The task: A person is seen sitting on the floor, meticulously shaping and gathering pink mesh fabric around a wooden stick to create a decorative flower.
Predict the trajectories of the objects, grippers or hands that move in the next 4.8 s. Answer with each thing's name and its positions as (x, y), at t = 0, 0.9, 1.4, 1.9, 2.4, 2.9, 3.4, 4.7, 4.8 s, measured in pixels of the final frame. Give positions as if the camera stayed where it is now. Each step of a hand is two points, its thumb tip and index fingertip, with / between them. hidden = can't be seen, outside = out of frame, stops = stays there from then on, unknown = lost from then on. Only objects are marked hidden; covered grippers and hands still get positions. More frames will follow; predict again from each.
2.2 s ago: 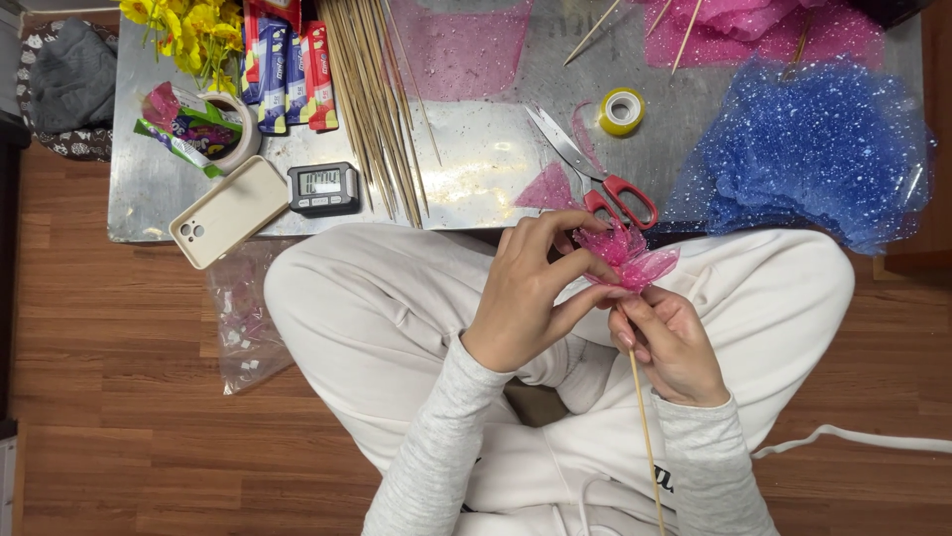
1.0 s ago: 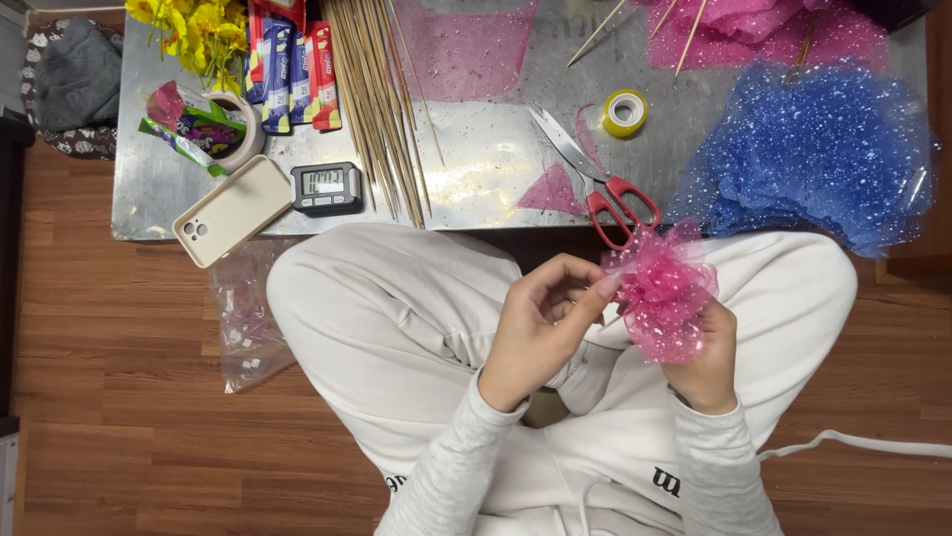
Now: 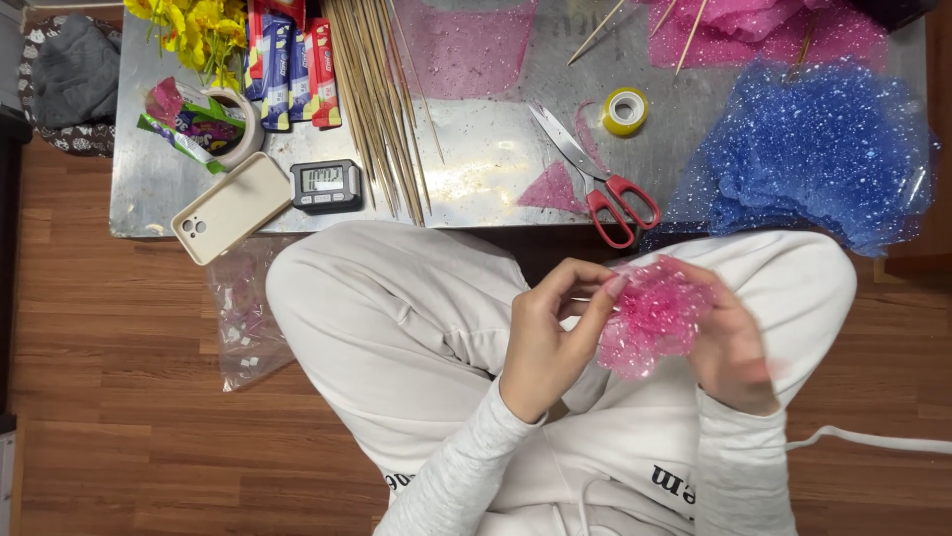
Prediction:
pink mesh flower on a wooden stick: (652, 314) (647, 336) (655, 360) (652, 377) (653, 381) (653, 377) (655, 363) stops
left hand: (621, 289)/(619, 282) (624, 346)/(621, 309) (620, 363)/(636, 328) (618, 371)/(641, 344) (618, 375)/(644, 348) (617, 374)/(644, 345) (608, 365)/(637, 331) (608, 361)/(627, 332) (610, 360)/(628, 332)
right hand: (738, 354)/(673, 264) (691, 323)/(703, 310) (726, 320)/(690, 283) (679, 358)/(663, 343) (682, 359)/(669, 348) (681, 359)/(664, 345) (674, 341)/(657, 323) (676, 335)/(655, 287) (675, 339)/(661, 309)

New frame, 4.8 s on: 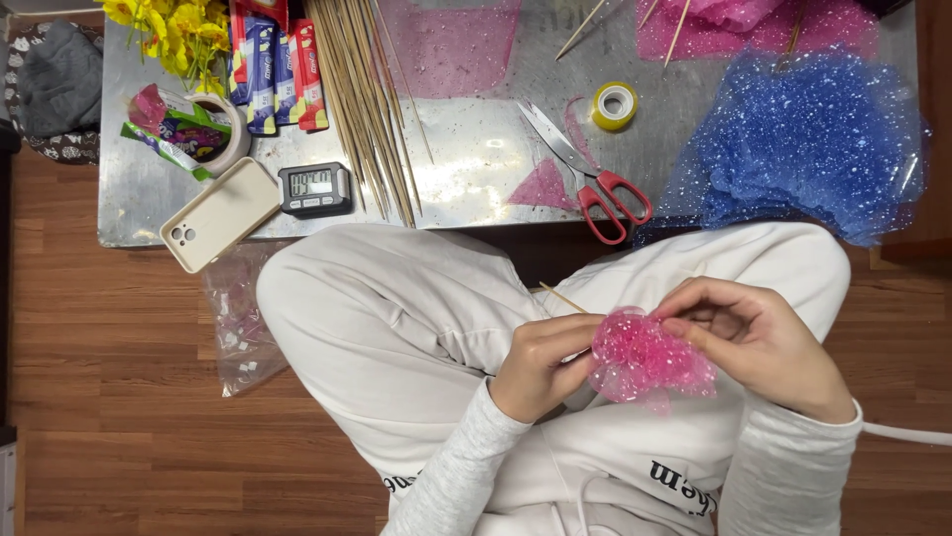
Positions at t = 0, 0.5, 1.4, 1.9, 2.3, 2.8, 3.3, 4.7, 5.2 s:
pink mesh flower on a wooden stick: (647, 357) (659, 369) (662, 365) (656, 344) (659, 346) (662, 344) (662, 343) (647, 333) (634, 352)
left hand: (607, 359)/(624, 330) (613, 370)/(632, 339) (616, 370)/(635, 339) (630, 354)/(631, 320) (622, 356)/(632, 327) (631, 353)/(632, 321) (643, 357)/(637, 309) (625, 318)/(625, 289) (614, 333)/(616, 289)
right hand: (673, 336)/(658, 305) (671, 328)/(652, 311) (683, 322)/(672, 306) (693, 338)/(682, 302) (690, 325)/(681, 303) (690, 310)/(680, 256) (716, 320)/(701, 280) (670, 313)/(678, 282) (658, 313)/(650, 302)

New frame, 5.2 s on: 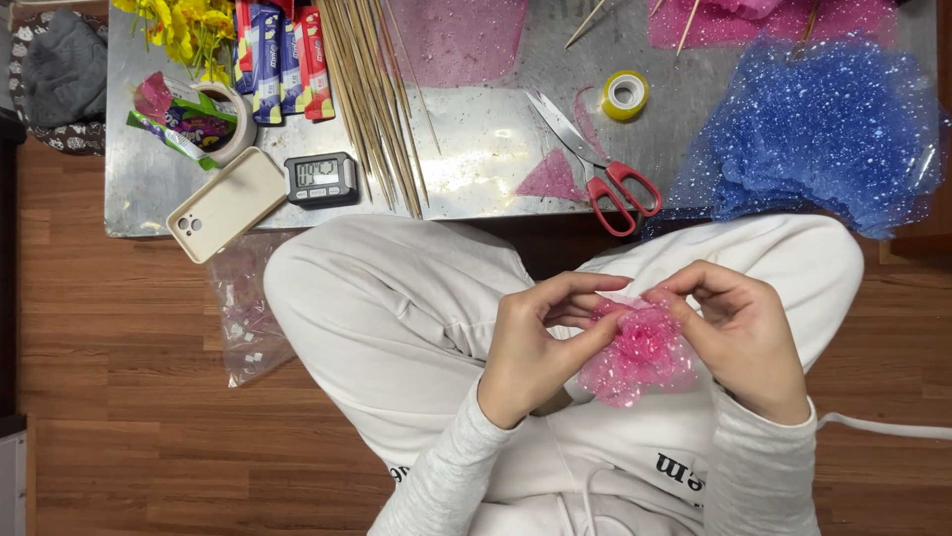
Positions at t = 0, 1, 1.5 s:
pink mesh flower on a wooden stick: (638, 348) (617, 310) (646, 377)
left hand: (618, 329)/(620, 284) (590, 353)/(610, 300) (620, 368)/(643, 344)
right hand: (662, 309)/(654, 298) (664, 321)/(660, 276) (664, 330)/(669, 324)

